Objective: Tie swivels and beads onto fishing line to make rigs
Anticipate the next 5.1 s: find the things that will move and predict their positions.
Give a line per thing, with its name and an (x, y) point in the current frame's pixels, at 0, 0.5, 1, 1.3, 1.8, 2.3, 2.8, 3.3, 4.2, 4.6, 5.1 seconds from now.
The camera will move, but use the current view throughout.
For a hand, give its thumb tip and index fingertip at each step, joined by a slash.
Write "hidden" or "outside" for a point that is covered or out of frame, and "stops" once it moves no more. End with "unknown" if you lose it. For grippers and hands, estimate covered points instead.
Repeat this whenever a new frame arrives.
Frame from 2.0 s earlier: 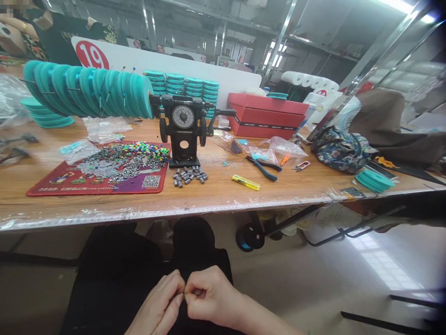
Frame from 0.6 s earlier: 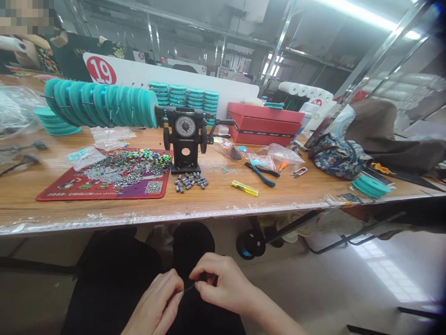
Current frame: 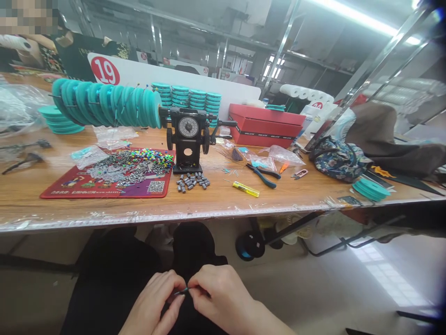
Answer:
fishing line rig with small beads: (185, 291) (183, 291) (185, 291) (185, 290) (190, 278) (186, 278) (185, 282) (184, 279) (184, 281) stops
right hand: (198, 288)/(191, 292) (197, 291)/(191, 294) (197, 290)/(189, 293) (197, 290)/(189, 292) (205, 275)/(198, 275) (196, 276)/(197, 278) (194, 277)/(194, 279) (192, 277)/(192, 281) (191, 278)/(189, 279) (192, 278)/(190, 288) (193, 280)/(190, 285)

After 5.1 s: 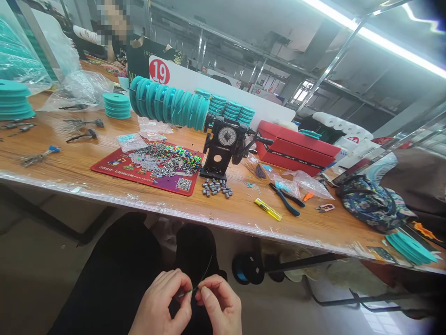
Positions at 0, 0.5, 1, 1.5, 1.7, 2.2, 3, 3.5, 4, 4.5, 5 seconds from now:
fishing line rig with small beads: (195, 289) (193, 293) (192, 295) (192, 295) (191, 295) (191, 292) (192, 295) stops
left hand: (187, 292)/(188, 303) (183, 292)/(188, 305) (182, 293)/(190, 303) (182, 293)/(192, 300) (181, 295)/(191, 303) (181, 293)/(189, 302) (181, 293)/(187, 306) (180, 294)/(186, 304) (181, 292)/(187, 305) (181, 294)/(189, 303) (180, 297)/(188, 306)

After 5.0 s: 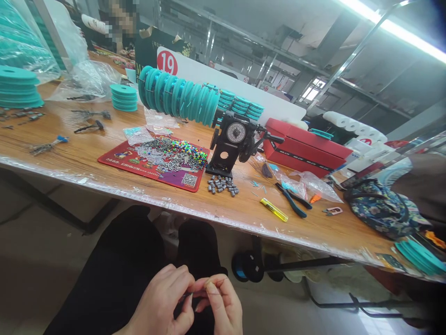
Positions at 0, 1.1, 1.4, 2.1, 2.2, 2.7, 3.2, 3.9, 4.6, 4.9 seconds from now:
fishing line rig with small beads: (193, 293) (185, 293) (187, 294) (183, 300) (183, 300) (180, 300) (182, 299) (188, 296) (193, 278) (194, 280)
left hand: (183, 293)/(191, 302) (178, 295)/(178, 302) (180, 294)/(177, 307) (178, 298)/(175, 315) (177, 299)/(174, 316) (175, 301)/(174, 308) (178, 298)/(174, 312) (185, 299)/(184, 311) (179, 288)/(178, 295) unknown
right hand: (210, 281)/(202, 289) (199, 295)/(189, 296) (198, 298)/(188, 295) (198, 305)/(191, 305) (198, 307)/(191, 307) (193, 304)/(188, 304) (189, 299)/(192, 301) (197, 292)/(196, 295) (206, 277)/(201, 278) (207, 272)/(201, 275)

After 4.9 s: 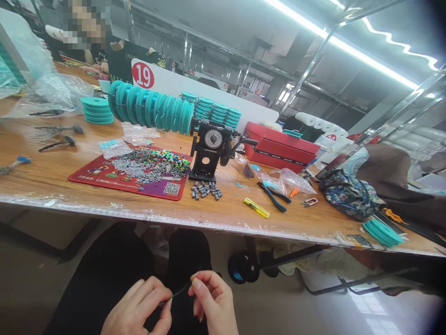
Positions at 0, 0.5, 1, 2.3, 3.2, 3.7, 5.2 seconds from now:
fishing line rig with small beads: (182, 289) (179, 298) (184, 296) (172, 306) (172, 310) stops
right hand: (195, 279)/(190, 283) (194, 284)/(187, 290) (200, 284)/(193, 294) (186, 303)/(178, 307) (183, 310)/(177, 316) (185, 314)/(178, 320) (179, 310)/(175, 313)

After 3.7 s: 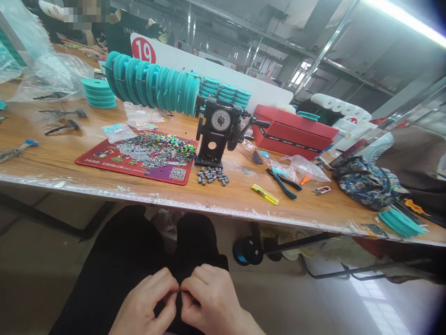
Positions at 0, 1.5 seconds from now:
left hand: (175, 290)/(172, 307) (172, 289)/(175, 294)

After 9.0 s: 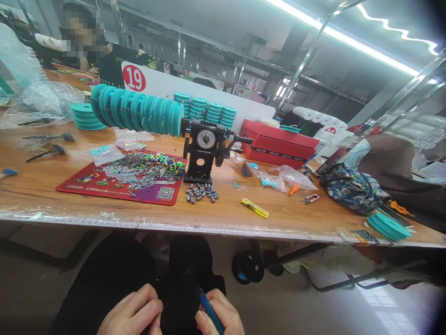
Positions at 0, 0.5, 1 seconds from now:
teal-handled pliers: hidden (218, 287) (174, 299)

